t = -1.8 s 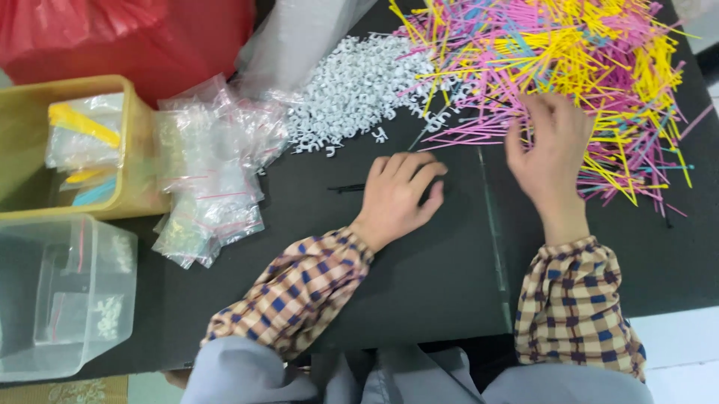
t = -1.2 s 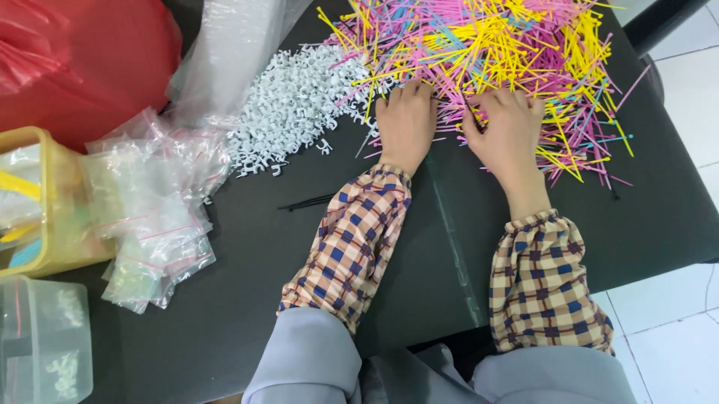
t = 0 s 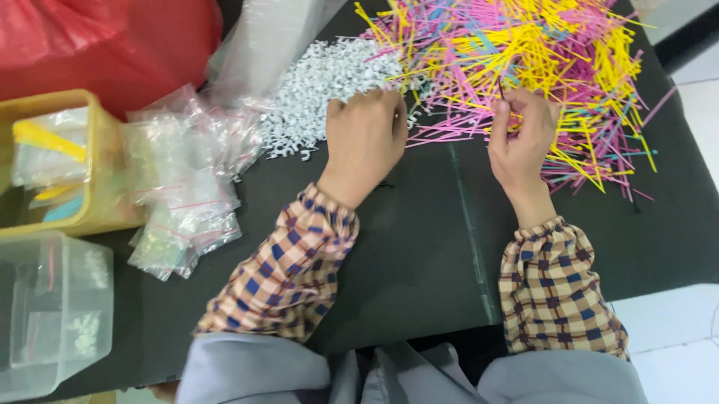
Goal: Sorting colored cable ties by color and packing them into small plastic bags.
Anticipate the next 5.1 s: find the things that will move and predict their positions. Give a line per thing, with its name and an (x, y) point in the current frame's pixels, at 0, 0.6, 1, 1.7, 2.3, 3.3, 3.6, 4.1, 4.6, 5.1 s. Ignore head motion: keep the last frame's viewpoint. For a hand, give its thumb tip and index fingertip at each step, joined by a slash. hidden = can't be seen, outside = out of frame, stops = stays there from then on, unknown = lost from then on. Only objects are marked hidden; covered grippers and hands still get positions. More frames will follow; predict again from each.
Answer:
bundle of black cable ties: (339, 190) (339, 190) (345, 196) (355, 188) (352, 183) stops
black cable tie: (402, 112) (339, 186) hidden hidden hidden hidden hidden hidden hidden hidden
black cable tie: (501, 92) (352, 197) hidden hidden hidden hidden hidden hidden hidden hidden
left hand: (393, 114)/(396, 114) (324, 207)/(318, 204) (338, 217)/(331, 176) (343, 201)/(340, 178) (474, 121)/(477, 106) (523, 124)/(524, 116) (529, 122)/(544, 94) (521, 108)/(526, 103) (526, 110)/(529, 107) (524, 113)/(527, 110)
right hand: (501, 103)/(503, 98) (370, 191)/(369, 190) (365, 206)/(358, 178) (380, 181)/(379, 170) (535, 113)/(530, 104) (577, 123)/(571, 116) (585, 108)/(576, 97) (573, 131)/(559, 131) (569, 127)/(553, 114) (571, 108)/(566, 104)

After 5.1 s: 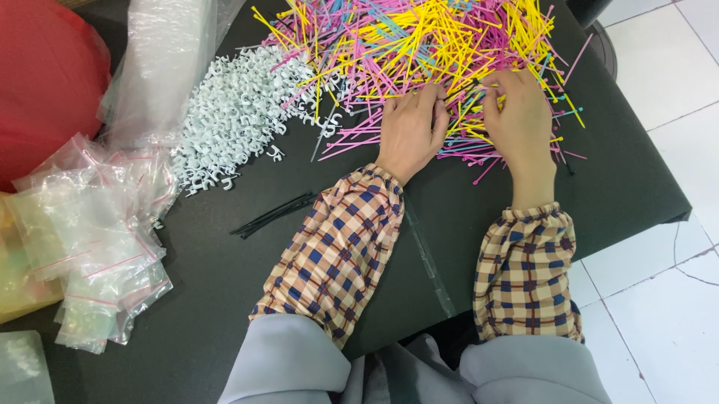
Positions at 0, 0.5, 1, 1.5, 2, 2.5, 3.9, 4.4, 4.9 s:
black cable tie: hidden (463, 98) (474, 99) (370, 165) (299, 213) hidden hidden hidden hidden
left hand: (441, 103)/(444, 99) (445, 108)/(447, 102) (461, 138)/(466, 133) (362, 208)/(364, 203) (276, 221)/(278, 216) (273, 223)/(268, 212) (458, 120)/(450, 115) (453, 115)/(448, 106) (452, 109)/(455, 98)
right hand: (489, 88)/(485, 83) (477, 93)/(474, 85) (498, 83)/(493, 84) (391, 152)/(387, 144) (324, 209)/(315, 202) (302, 206)/(291, 194) (469, 104)/(464, 102) (488, 88)/(484, 89) (471, 96)/(466, 92)

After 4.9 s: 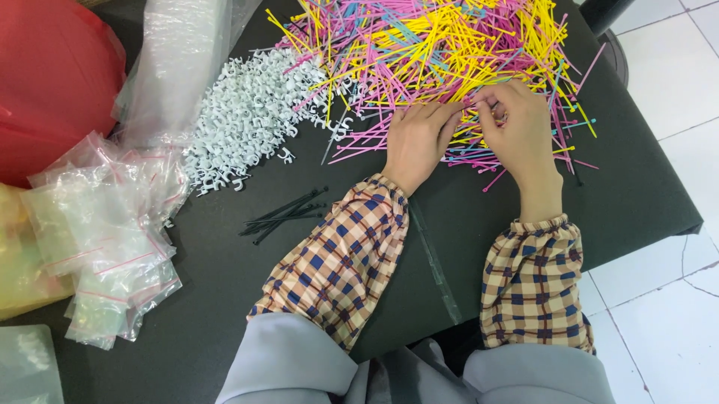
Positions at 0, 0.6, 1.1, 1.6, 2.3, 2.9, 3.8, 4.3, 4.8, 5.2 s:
bundle of black cable ties: (284, 215) (284, 215) (284, 215) (284, 215) (284, 215) (260, 227) (244, 240) (258, 235) stops
black cable tie: hidden hidden (475, 101) (470, 93) (294, 208) hidden hidden hidden hidden hidden
left hand: (459, 117)/(461, 106) (443, 107)/(444, 101) (442, 110)/(445, 106) (428, 114)/(432, 105) (252, 226)/(255, 222) (265, 245)/(243, 212) (316, 247)/(307, 226) (388, 147)/(389, 127) (364, 141)/(355, 130) (365, 124)/(363, 127)
right hand: (477, 105)/(473, 101) (493, 116)/(484, 112) (478, 117)/(471, 113) (513, 86)/(503, 88) (337, 198)/(324, 192) (302, 226)/(283, 192) (337, 193)/(329, 181) (451, 127)/(441, 122) (476, 109)/(489, 87) (482, 108)/(482, 97)

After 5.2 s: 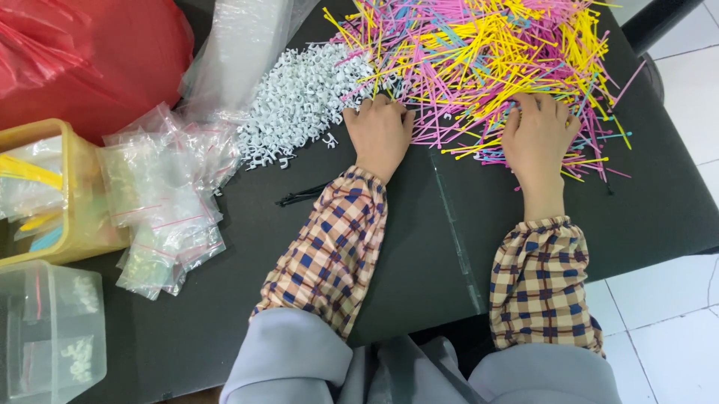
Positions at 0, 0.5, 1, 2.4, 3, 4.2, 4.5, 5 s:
bundle of black cable ties: (307, 195) (307, 195) (307, 195) (307, 195) (307, 195) (319, 192) (322, 191) (316, 188)
black cable tie: hidden hidden (394, 52) (439, 88) (336, 177) hidden hidden hidden
left hand: (404, 114)/(401, 117) (397, 111)/(408, 119) (392, 86)/(401, 80) (440, 86)/(445, 84) (331, 178)/(330, 174) (309, 202)/(311, 188) (317, 203)/(311, 176) (460, 112)/(467, 88)
right hand: (516, 109)/(516, 100) (540, 95)/(530, 100) (523, 99)/(522, 98) (513, 97)/(513, 98) (411, 145)/(399, 145) (343, 193)/(338, 178) (345, 191)/(342, 173) (500, 104)/(486, 85)

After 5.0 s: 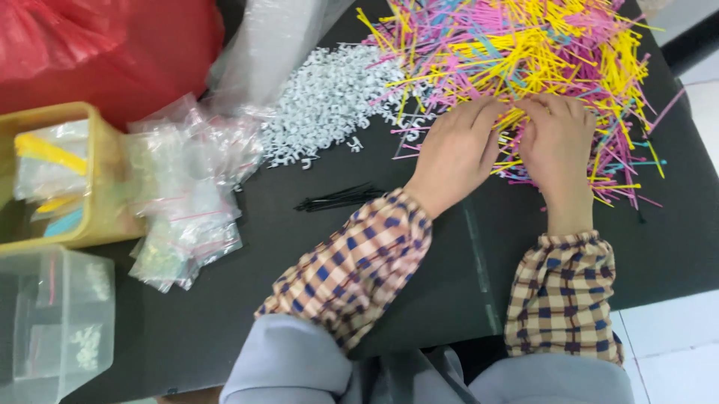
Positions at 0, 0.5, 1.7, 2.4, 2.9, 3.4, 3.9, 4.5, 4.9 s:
black cable tie: hidden hidden hidden hidden hidden (536, 62) (541, 96) (393, 190) (355, 207)
left hand: (494, 130)/(504, 107) (521, 132)/(503, 112) (511, 137)/(505, 110) (505, 116)/(503, 114) (505, 107)/(504, 103) (507, 99)/(510, 82) (497, 115)/(504, 103) (363, 204)/(370, 198) (323, 218)/(328, 211)
right hand: (532, 123)/(519, 102) (565, 113)/(546, 119) (546, 111)/(535, 108) (535, 126)/(534, 122) (528, 126)/(522, 125) (564, 88)/(563, 87) (542, 98)/(543, 96) (415, 186)/(409, 181) (378, 207)/(373, 205)

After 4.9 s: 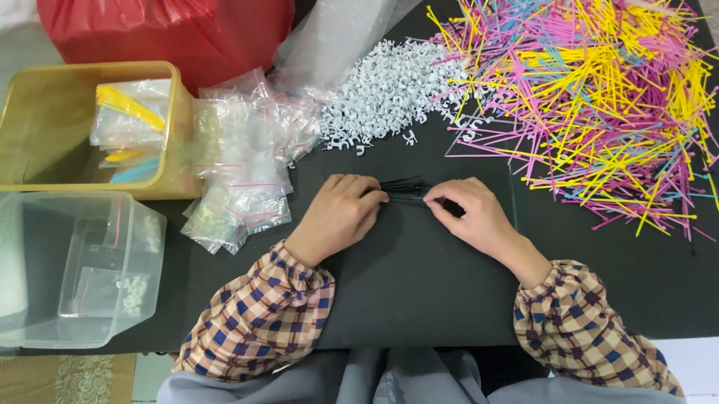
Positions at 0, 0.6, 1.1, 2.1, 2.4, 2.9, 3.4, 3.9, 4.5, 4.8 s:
black cable tie: hidden hidden hidden hidden hidden hidden hidden hidden (642, 167) (707, 135)
left hand: (376, 205)/(381, 200) (351, 206)/(355, 191) (370, 222)/(380, 166) (389, 200)/(387, 182) (381, 195)/(385, 177) (542, 214)/(560, 188) (628, 188)/(625, 172) (600, 175)/(609, 169) (615, 204)/(631, 162) (605, 167)/(606, 149)
right hand: (430, 203)/(426, 200) (439, 194)/(436, 183) (421, 214)/(417, 169) (398, 203)/(394, 169) (404, 196)/(399, 173) (594, 163)/(593, 156) (711, 189)/(695, 180) (659, 176)/(657, 165) (651, 169)/(645, 166) outside/(712, 163)

